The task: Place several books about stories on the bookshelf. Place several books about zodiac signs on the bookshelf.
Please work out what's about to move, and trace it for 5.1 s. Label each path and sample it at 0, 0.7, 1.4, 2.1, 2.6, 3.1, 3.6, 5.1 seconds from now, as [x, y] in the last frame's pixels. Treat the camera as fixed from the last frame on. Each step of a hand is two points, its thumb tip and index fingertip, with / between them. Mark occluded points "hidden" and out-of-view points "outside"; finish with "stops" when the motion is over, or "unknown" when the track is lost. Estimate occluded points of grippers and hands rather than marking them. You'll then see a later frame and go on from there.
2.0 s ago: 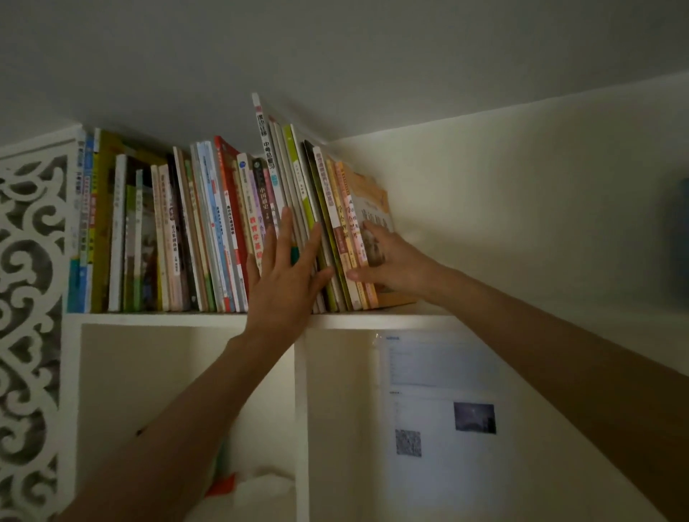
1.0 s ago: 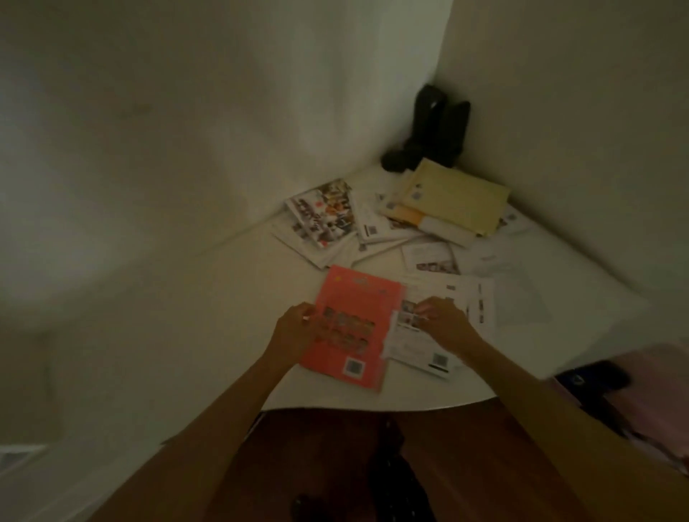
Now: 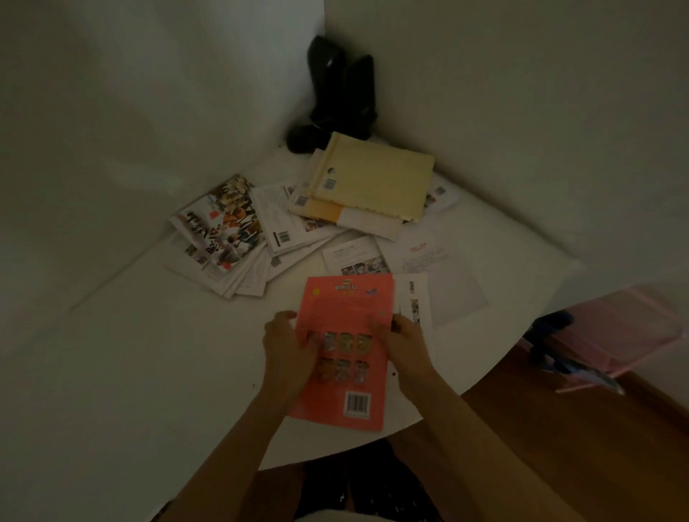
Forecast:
red and green storybooks: [343, 350] [261, 356] [258, 358] [214, 372] [199, 344] [235, 350] hidden hidden
picture book stack with elephant cover: [410, 312] [410, 312] [339, 334] [245, 368] [235, 365] [254, 397] outside hidden
left hand: [317, 330]/[300, 315] [240, 335]/[246, 329] [227, 340]/[228, 335] [212, 368]/[207, 353] [185, 388]/[192, 351] [217, 406]/[202, 384] unknown
right hand: [370, 323]/[367, 326] [414, 325]/[431, 315] [347, 332]/[353, 304] [258, 346]/[258, 342] [255, 367]/[263, 325] [264, 409]/[273, 367] unknown

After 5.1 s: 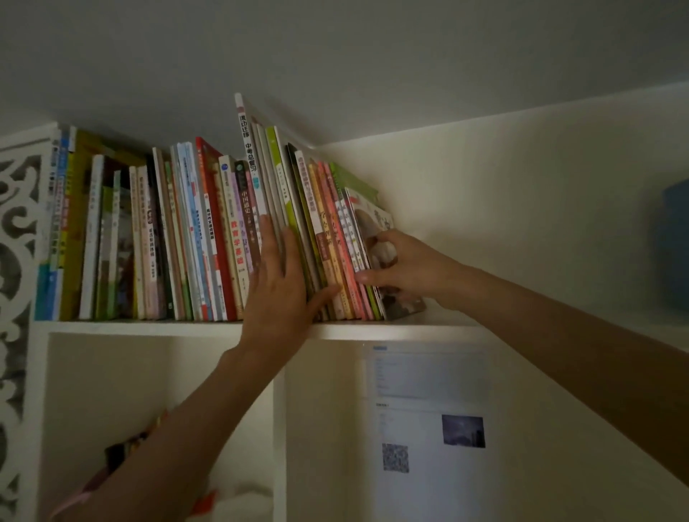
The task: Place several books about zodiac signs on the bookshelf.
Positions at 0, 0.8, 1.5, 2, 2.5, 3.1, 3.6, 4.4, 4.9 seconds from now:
left hand: [348, 281]/[286, 220] outside unknown
right hand: [356, 284]/[349, 255] outside unknown

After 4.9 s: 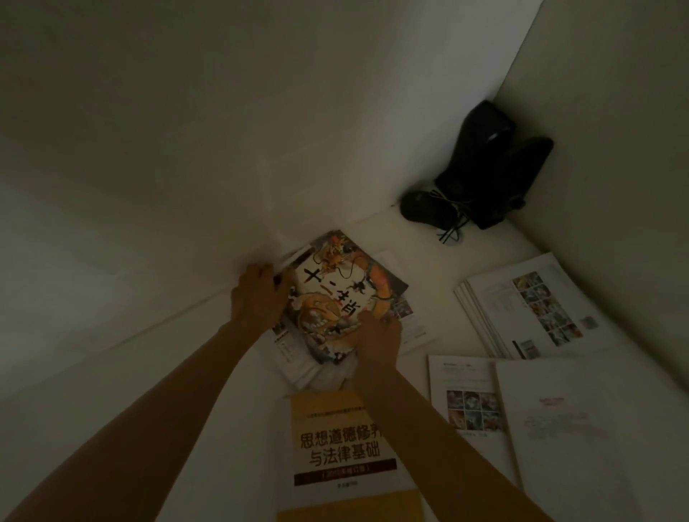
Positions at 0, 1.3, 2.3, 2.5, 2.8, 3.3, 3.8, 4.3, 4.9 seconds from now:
yellow and orange-white textbooks: [347, 479] [347, 479] [348, 447] [345, 463] outside hidden hidden hidden hidden
zodiac picture book with dragon cover: [339, 293] [355, 434] outside outside outside hidden hidden hidden hidden
picture book stack with colorful crowded cover: [307, 328] [354, 409] outside outside outside hidden hidden hidden hidden
left hand: [289, 276]/[274, 275] [313, 453]/[296, 420] [331, 504]/[302, 513] outside outside unknown
right hand: [358, 315]/[366, 311] [401, 425]/[402, 419] [385, 499]/[388, 510] [377, 515]/[387, 503] outside unknown

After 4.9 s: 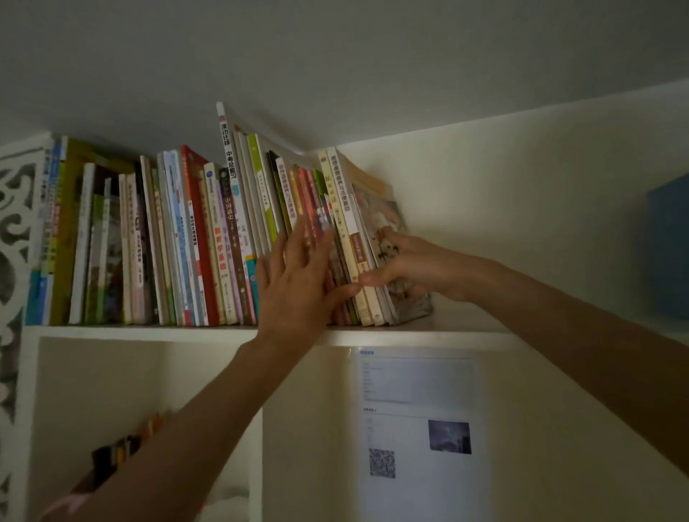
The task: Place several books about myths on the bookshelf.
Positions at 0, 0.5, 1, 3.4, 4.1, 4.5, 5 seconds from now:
left hand: [357, 281]/[326, 215] [432, 383]/[424, 364] outside outside outside outside outside
right hand: [361, 284]/[358, 243] [472, 324]/[464, 298] unknown

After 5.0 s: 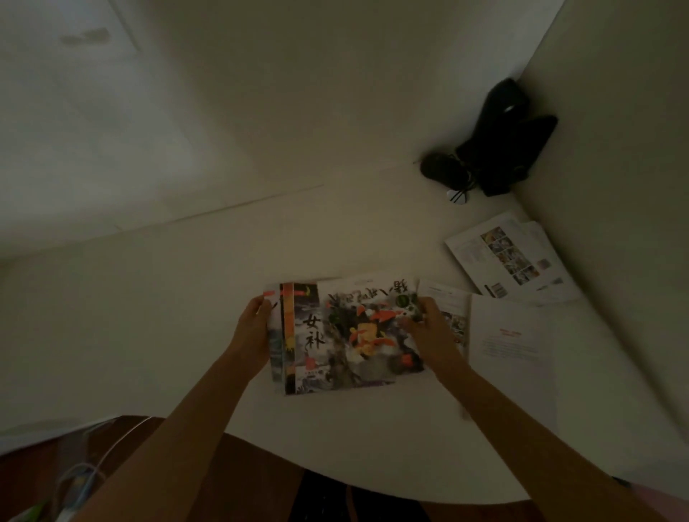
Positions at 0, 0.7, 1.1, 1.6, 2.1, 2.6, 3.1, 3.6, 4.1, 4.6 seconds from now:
picture book with Pigsy cover: [374, 327] [344, 342] [333, 343] [394, 331] stops
picture book stack with Nüwa cover: [318, 337] [299, 352] [329, 356] [345, 351] [345, 351] hidden hidden hidden hidden hidden
white book with red deer: [511, 361] [511, 361] [511, 361] [513, 365] [454, 347] [331, 337] [326, 296] stops
gray picture book with bird cover: [447, 326] [447, 326] [447, 326] [447, 326] [447, 326] [455, 334] [415, 306] [332, 358] [302, 372] [302, 372]
left hand: [270, 300]/[282, 301] [277, 302]/[286, 309] [318, 334]/[292, 306] [473, 366]/[471, 362] [448, 303]/[448, 326] [308, 321]/[292, 319] [304, 283]/[328, 309] [305, 310]/[298, 315] [368, 288]/[366, 269] [496, 248]/[476, 226]
right hand: [399, 316]/[407, 306] [371, 306]/[368, 274] [356, 351]/[360, 331] [531, 376]/[558, 374] [442, 339]/[451, 327] [451, 340]/[505, 341] [435, 310]/[433, 298] [371, 324]/[375, 314] [528, 304]/[543, 307] [545, 288]/[552, 304]

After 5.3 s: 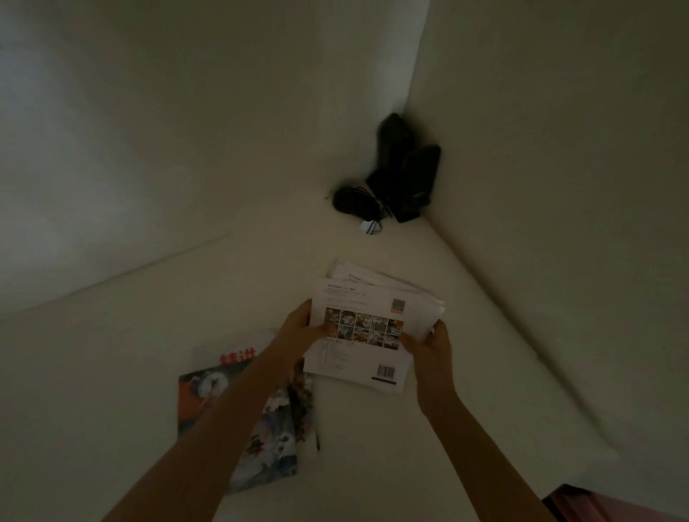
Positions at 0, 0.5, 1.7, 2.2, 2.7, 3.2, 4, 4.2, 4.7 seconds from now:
picture book with yellow-robed figure: [368, 327] [251, 409] [306, 399] [271, 424] [270, 424] [322, 411] [229, 436] [231, 432] [240, 403]
stack of white-backed myth picture books: [364, 330] [247, 412] [244, 415] [240, 412] [268, 407] [295, 404] [236, 455] [240, 450] [247, 405]
left hand: [333, 325]/[329, 303] [186, 414]/[200, 394] [169, 419]/[161, 408] [182, 400]/[184, 398] [217, 413]/[223, 404] [198, 412]/[199, 414] [125, 447]/[140, 438] [166, 414]/[165, 404] [207, 420]/[201, 399]
right hand: [401, 336]/[414, 315] [316, 422]/[301, 399] [344, 384]/[337, 377] [300, 381]/[304, 377] [299, 407]/[310, 399] [345, 396]/[354, 385] [195, 412]/[158, 406] [298, 384]/[319, 357] [270, 383]/[310, 346]

